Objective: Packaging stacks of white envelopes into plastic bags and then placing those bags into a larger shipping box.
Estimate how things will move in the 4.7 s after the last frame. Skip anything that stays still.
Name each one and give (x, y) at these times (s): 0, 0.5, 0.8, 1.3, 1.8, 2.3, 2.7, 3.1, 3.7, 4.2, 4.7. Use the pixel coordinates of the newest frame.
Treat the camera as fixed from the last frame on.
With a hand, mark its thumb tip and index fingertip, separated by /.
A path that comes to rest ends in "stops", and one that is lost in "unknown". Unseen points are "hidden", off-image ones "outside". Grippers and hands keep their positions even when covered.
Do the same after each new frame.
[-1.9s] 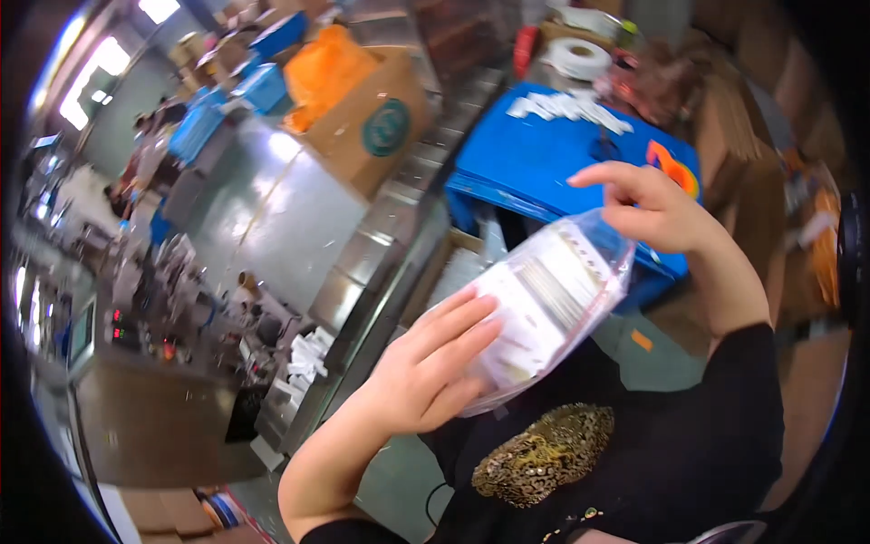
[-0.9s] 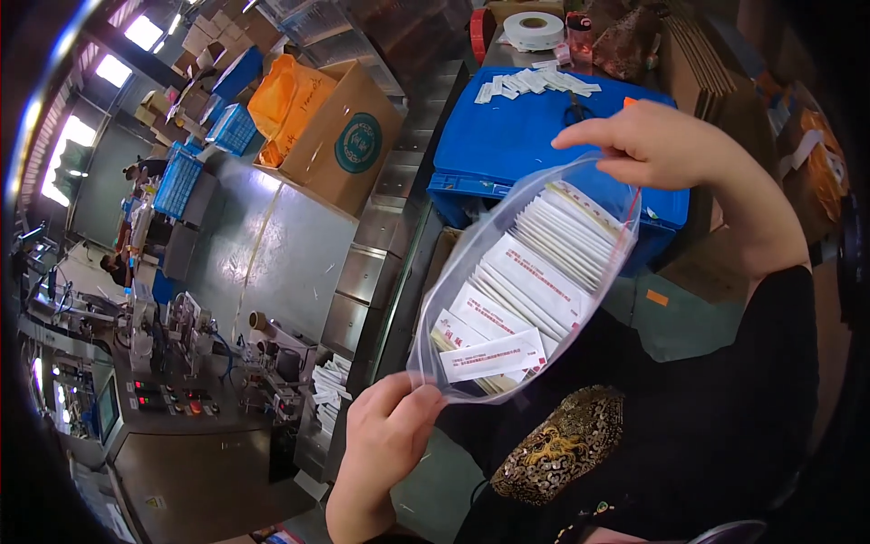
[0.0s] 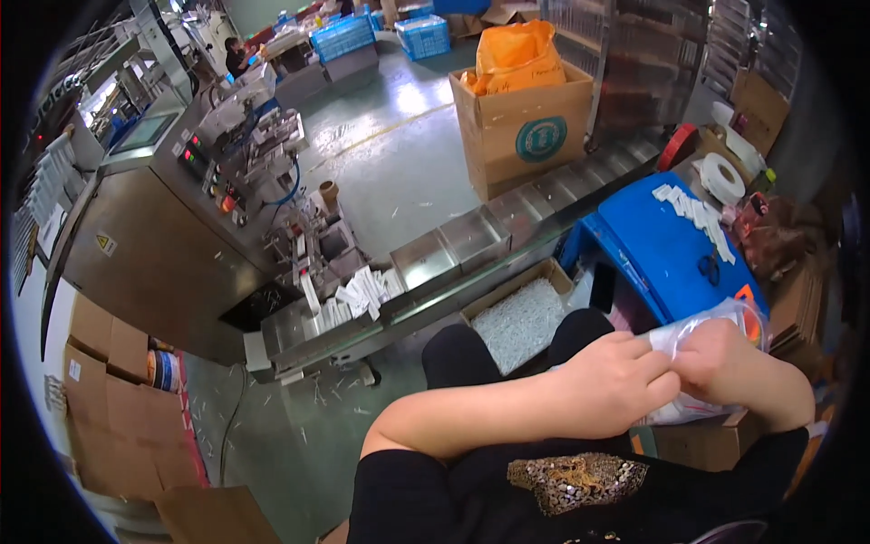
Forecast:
clear zip bag filled with white envelopes: (687, 367) (678, 373) (674, 365) (676, 375) (666, 374) (665, 375) (665, 375) (655, 364) (654, 367) (651, 357) (653, 357)
left hand: (650, 399)/(654, 387) (643, 396)/(652, 381) (651, 378)/(646, 366) (651, 366)/(641, 358) (643, 359)/(639, 348) (638, 360)/(628, 353) (648, 364)/(635, 360) (618, 368)/(605, 364) (620, 361)/(631, 340) (607, 351)/(602, 341) (630, 352)/(619, 343)
right hand: (680, 380)/(678, 371) (652, 391)/(655, 387) (649, 386)/(649, 379) (674, 366)/(679, 348) (658, 370)/(665, 357) (655, 370)/(663, 354) (651, 374)/(652, 358) (663, 365)/(669, 353) (651, 355)/(657, 342) (681, 345)/(689, 334) (703, 392)/(700, 364)

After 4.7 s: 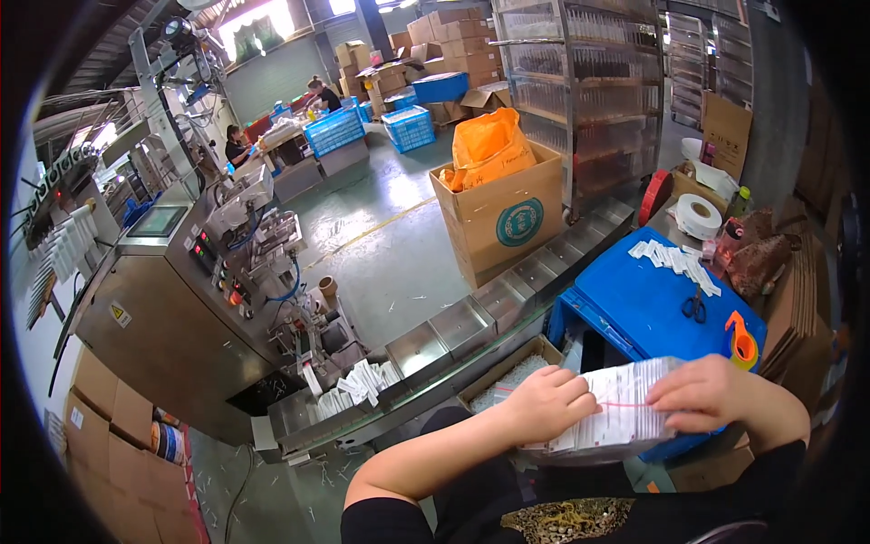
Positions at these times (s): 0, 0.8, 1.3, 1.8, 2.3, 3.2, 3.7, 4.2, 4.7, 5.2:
left hand: (595, 410)/(581, 404) (600, 392)/(580, 390) (620, 400)/(618, 388) (603, 395)/(595, 386) (600, 400)/(595, 391) (615, 391)/(610, 380) (611, 398)/(616, 383) (601, 403)/(605, 392) (625, 389)/(624, 379) (624, 395)/(630, 379)
right hand: (670, 432)/(662, 408) (668, 397)/(672, 373) (628, 412)/(636, 389) (625, 391)/(630, 383) (612, 405)/(617, 389) (649, 381)/(651, 372) (631, 396)/(637, 382) (652, 384)/(659, 374) (666, 378)/(667, 368) (641, 392)/(648, 380)

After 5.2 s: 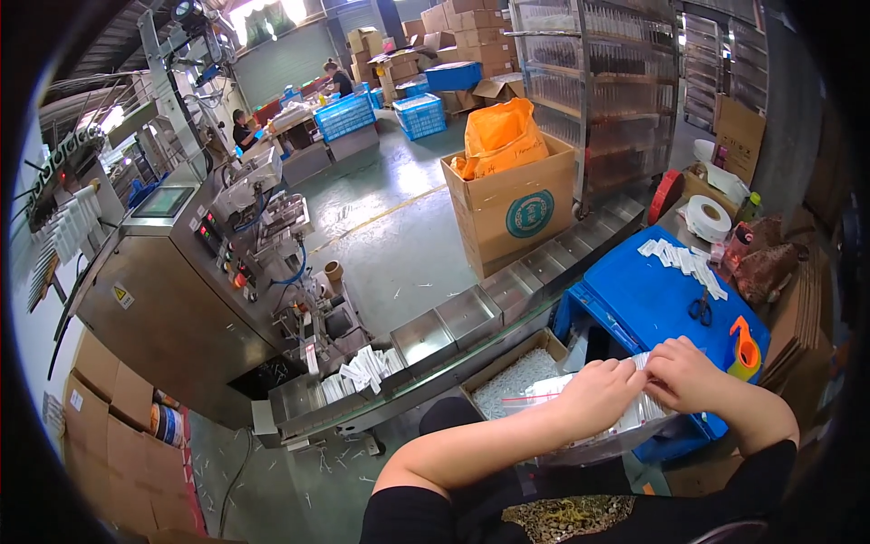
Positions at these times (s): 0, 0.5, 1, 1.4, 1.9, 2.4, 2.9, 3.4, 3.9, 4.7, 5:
clear zip bag filled with white envelopes: (605, 412) (602, 411) (596, 410) (595, 410) (598, 413) (623, 408) (626, 413) (583, 412) (553, 434) (578, 414) (561, 427)
left hand: (630, 393)/(637, 377) (642, 393)/(643, 378) (634, 396)/(634, 384) (634, 399)/(633, 387) (633, 404)/(633, 393) (555, 422)/(551, 411) (538, 418)/(523, 413) (536, 411)/(542, 400) (553, 435)/(546, 415) (585, 422)/(577, 394) (561, 445)/(561, 412)
right hand: (647, 391)/(654, 379) (684, 384)/(689, 376) (689, 376)/(693, 372) (671, 393)/(676, 375) (662, 398)/(671, 390) (699, 387)/(708, 382) (709, 393)/(719, 387) (631, 441)/(654, 396) (536, 479)/(546, 403) (564, 437)/(579, 380) unknown

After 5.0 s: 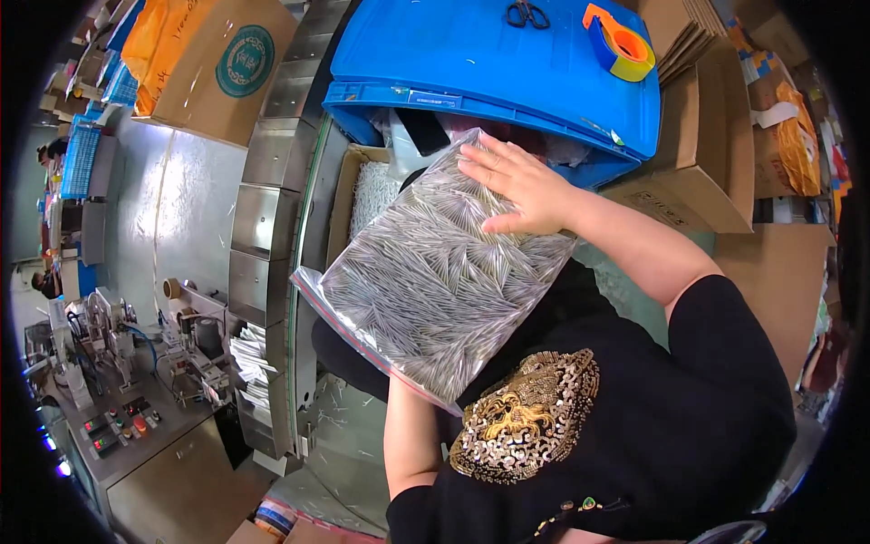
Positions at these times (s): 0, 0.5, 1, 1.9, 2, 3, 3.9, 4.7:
clear zip bag filled with white envelopes: (442, 269) (444, 270) (443, 267) (443, 261) (439, 258) (448, 286) (458, 261) (487, 257)

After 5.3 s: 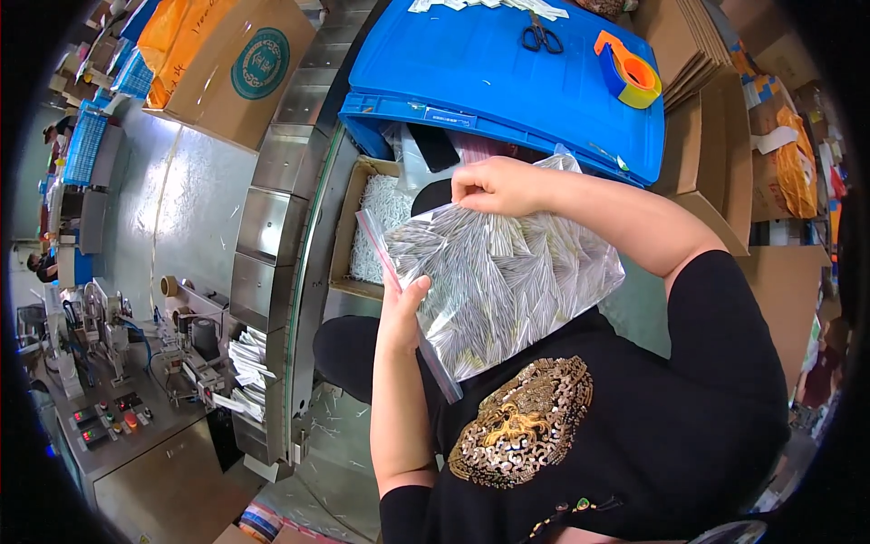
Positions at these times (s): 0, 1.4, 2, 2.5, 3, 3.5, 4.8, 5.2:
clear zip bag filled with white envelopes: (496, 272) (498, 275) (486, 271) (480, 275) (486, 271) (466, 276) (470, 273) (456, 295)
left hand: (427, 281)/(406, 245) (420, 255)/(405, 224) (378, 255)/(422, 233) (373, 267)/(414, 234) (374, 275)/(407, 244) (370, 286)/(409, 248) (365, 307)/(398, 280) (332, 314)/(343, 292)
right hand: (468, 207)/(464, 200) (441, 238)/(439, 229) (433, 234)/(432, 227) (429, 240)/(430, 233) (481, 215)/(463, 202) (440, 232)/(440, 227) (561, 171)/(520, 192) (566, 171)/(518, 186)

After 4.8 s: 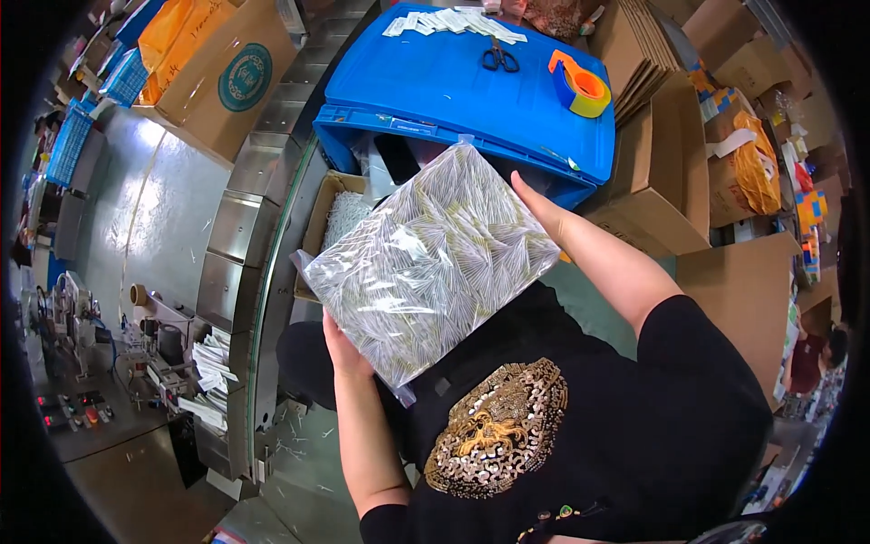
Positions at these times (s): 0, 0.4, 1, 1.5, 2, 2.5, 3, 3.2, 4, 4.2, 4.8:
clear zip bag filled with white envelopes: (430, 267) (415, 284) (424, 280) (421, 284) (399, 312) (365, 317) (367, 304) (363, 305) (361, 304) stops
small stack of white envelopes: (208, 407) (208, 407) (208, 407) (208, 407) (208, 407) (208, 407) (208, 407) (208, 407) (208, 407) (226, 409) (227, 396)
left hand: (328, 300)/(361, 277) (296, 302)/(307, 287) (331, 313)/(363, 290) (334, 325)/(356, 301) (328, 376)/(346, 354) (260, 362)/(232, 372) (235, 319)/(221, 312) (231, 323)/(216, 314) (217, 396)/(206, 398) (207, 442)/(216, 432) (197, 423)/(225, 408)
right hand: (514, 170)/(476, 193) (517, 165)/(474, 183) (504, 209)/(476, 210) (501, 204)/(478, 218) (481, 213)/(450, 230) (420, 252)/(404, 242) (406, 233)/(404, 241) (399, 234)/(401, 240) (395, 237)/(398, 242) stops

